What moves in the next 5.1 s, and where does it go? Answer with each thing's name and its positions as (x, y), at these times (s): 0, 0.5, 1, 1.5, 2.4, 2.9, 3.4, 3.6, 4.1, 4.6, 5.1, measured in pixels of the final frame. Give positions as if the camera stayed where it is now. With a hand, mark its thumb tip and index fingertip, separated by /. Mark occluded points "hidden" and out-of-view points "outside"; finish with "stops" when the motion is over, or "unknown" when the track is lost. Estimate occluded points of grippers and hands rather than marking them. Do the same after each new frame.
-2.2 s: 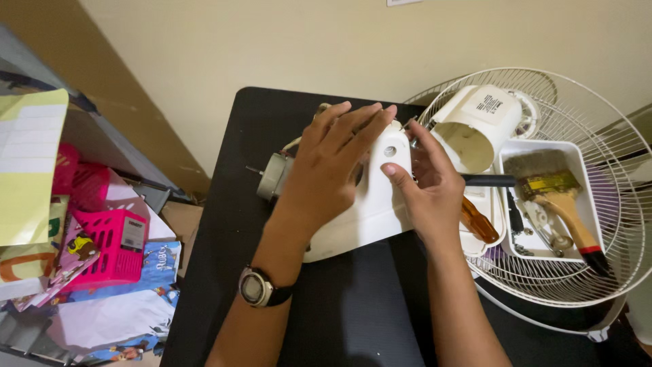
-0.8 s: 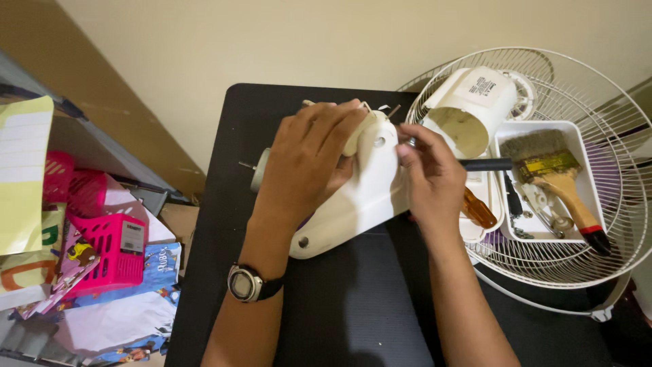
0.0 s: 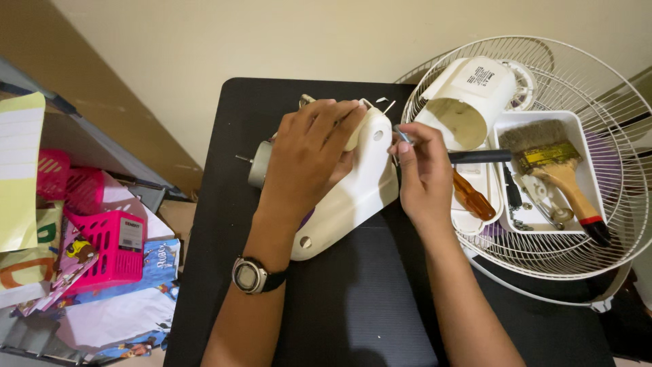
white fan stand housing with purple panel: (351, 199) (375, 198) (371, 197) (382, 198) (400, 212) (410, 204) (410, 204) (410, 204) (410, 204) (383, 203) (376, 206)
short silver bolt: (403, 136) (439, 150) (412, 142) (439, 162) (453, 164) (492, 174) (490, 178) (487, 178) hidden hidden hidden
left hand: (350, 148)/(361, 107) (363, 153)/(382, 115) (365, 153)/(381, 116) (369, 151)/(390, 112) (397, 165)/(421, 139) (469, 205)/(482, 174) (473, 203)/(484, 173) (474, 201)/(486, 169) (420, 175)/(436, 157) (382, 154)/(381, 117) (367, 134)/(372, 109)
right hand: (401, 143)/(400, 127) (440, 160)/(446, 149) (416, 151)/(410, 140) (442, 177)/(448, 160) (455, 177)/(463, 165) (493, 187)/(501, 174) (494, 188)/(503, 179) (495, 184)/(504, 175) (450, 164)/(452, 155) (393, 157)/(403, 129) (389, 155)/(397, 125)

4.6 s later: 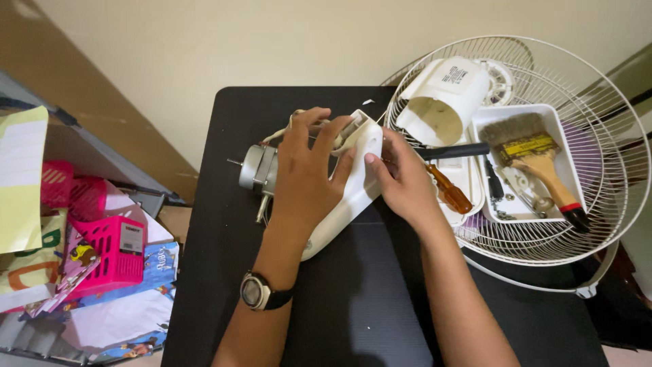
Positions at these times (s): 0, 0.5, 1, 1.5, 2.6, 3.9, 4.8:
white fan stand housing with purple panel: (348, 199) (338, 202) (313, 218) (309, 222) (319, 222) (313, 222) (314, 220)
left hand: (351, 154)/(346, 120) (334, 136)/(336, 112) (314, 136)/(317, 106) (319, 140)/(323, 109) (318, 138)/(328, 109) (323, 145)/(333, 111) (320, 128)/(322, 111)
right hand: (367, 158)/(376, 131) (362, 156)/(368, 127) (350, 157)/(355, 119) (348, 158)/(356, 123) (344, 162)/(365, 111) (340, 164)/(365, 114) (346, 163)/(369, 129)

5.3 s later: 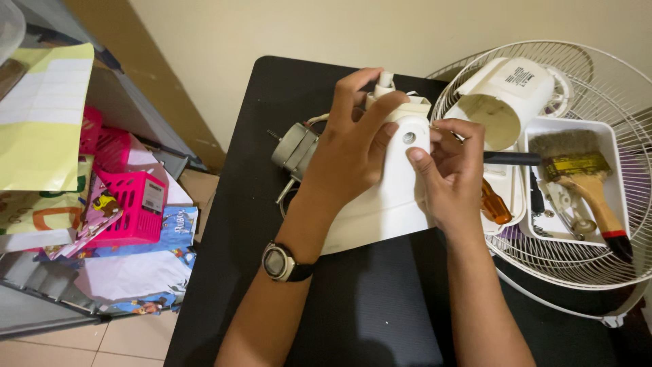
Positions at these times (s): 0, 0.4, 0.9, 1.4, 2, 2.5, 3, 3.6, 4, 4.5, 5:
white fan stand housing with purple panel: (382, 209) (381, 211) (383, 211) (373, 208) (372, 205) (367, 209) (372, 206) (375, 205) (375, 202) (384, 200) (389, 205)
gray metal fan motor: (297, 150) (297, 150) (297, 150) (304, 146) (313, 125) (329, 105) (317, 102) stops
left hand: (398, 122)/(402, 97) (404, 135)/(406, 94) (405, 138)/(406, 93) (316, 169)/(300, 112) (319, 145)/(308, 103) (331, 127)/(328, 83) (364, 112)/(357, 71) (388, 113)/(373, 82) (383, 121)/(376, 83) (387, 114)/(398, 84) (391, 123)/(395, 88)
right hand: (411, 149)/(439, 124) (414, 147)/(439, 124) (417, 146)/(440, 125) (409, 145)/(431, 118) (414, 146)/(427, 125) (402, 148)/(412, 131) (404, 146)/(421, 119) (402, 148)/(430, 104) (402, 145)/(431, 101) (406, 147)/(426, 110) (411, 147)/(415, 119)

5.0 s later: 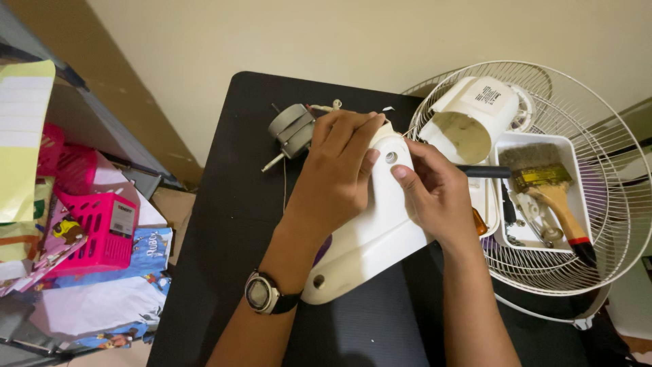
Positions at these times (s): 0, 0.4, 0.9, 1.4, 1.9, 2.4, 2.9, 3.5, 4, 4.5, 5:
white fan stand housing with purple panel: (375, 229) (374, 241) (366, 236) (366, 244) (377, 254) (376, 255) (373, 250) (360, 247) (357, 243) (368, 233) (360, 237)
left hand: (375, 150)/(378, 117) (355, 155)/(361, 128) (343, 150)/(346, 127) (348, 157)/(357, 131) (343, 171)/(347, 143) (344, 174)/(351, 145) (352, 178)/(350, 144) (361, 163)/(361, 141) (369, 164)/(370, 122) (377, 170)/(374, 133) (375, 169)/(373, 139)
right hand: (394, 170)/(396, 142) (381, 171)/(377, 158) (370, 169)/(374, 149) (364, 203)/(379, 158) (366, 213)/(377, 165) (366, 214)/(374, 166) (367, 210)/(375, 169) (368, 204)/(376, 161) (363, 205)/(380, 142) (392, 194)/(406, 144) (380, 195)/(399, 145)

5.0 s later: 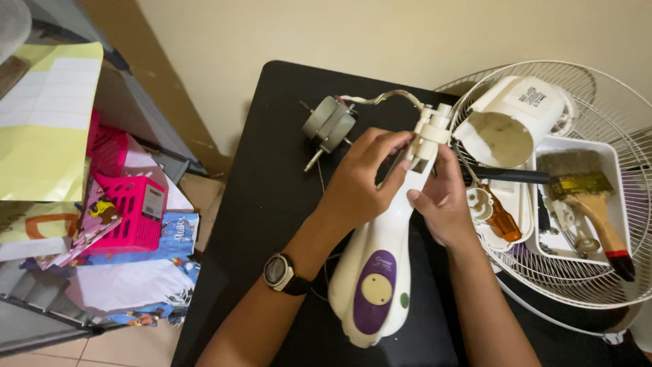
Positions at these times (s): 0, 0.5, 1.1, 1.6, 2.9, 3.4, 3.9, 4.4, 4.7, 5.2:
white fan stand housing with purple panel: (385, 232) (378, 214) (381, 215) (376, 212) (376, 212) (376, 214) stops
left hand: (407, 164)/(407, 133) (399, 164)/(403, 143) (410, 173)/(403, 142) (412, 183)/(394, 144) (414, 183)/(402, 154) (414, 184)/(409, 149) (412, 184)/(412, 154) (410, 184)/(414, 157) (408, 184)/(411, 158) (409, 184)/(395, 137)
right hand: (407, 192)/(430, 140) (399, 194)/(432, 141) (418, 165)/(428, 110) (419, 154)/(422, 128) (430, 143)/(429, 115) (436, 134)/(429, 117) (428, 143)/(425, 119) (429, 153)/(428, 116) (428, 152)/(427, 122) (439, 146)/(431, 129)

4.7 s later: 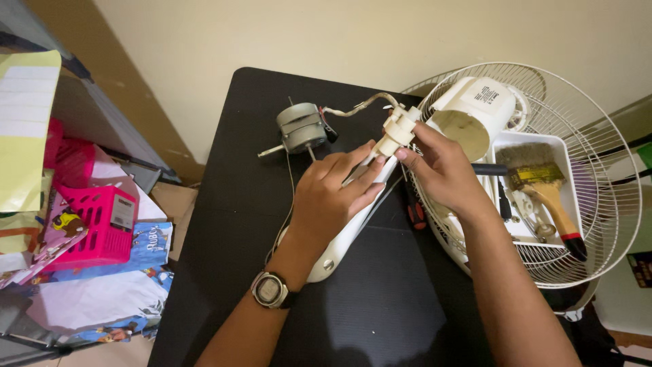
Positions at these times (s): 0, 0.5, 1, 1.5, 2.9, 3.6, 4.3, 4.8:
white fan stand housing with purple panel: (351, 219) (352, 219) (351, 222) (355, 218) (355, 220) (364, 207) stops
orange-handled screwdriver: (461, 208) (461, 208) (461, 208) (461, 208) (461, 208) (467, 202) (473, 197) (529, 177)
small white plastic gearbox: (443, 199) (443, 199) (443, 199) (443, 199) (443, 199) (443, 199) (447, 200) (449, 172)
left hand: (379, 184)/(380, 160) (380, 185)/(363, 140) (383, 186)/(364, 126) (386, 187)/(374, 128) (388, 156)/(372, 131) (397, 189)/(397, 178) (463, 192)/(467, 175) (464, 161)/(464, 152)
right hand: (396, 153)/(393, 126) (405, 147)/(397, 132) (403, 155)/(394, 133) (401, 159)/(396, 129) (399, 160)/(393, 142) (466, 183)/(462, 164) (475, 214)/(480, 192) (553, 198)/(547, 177)

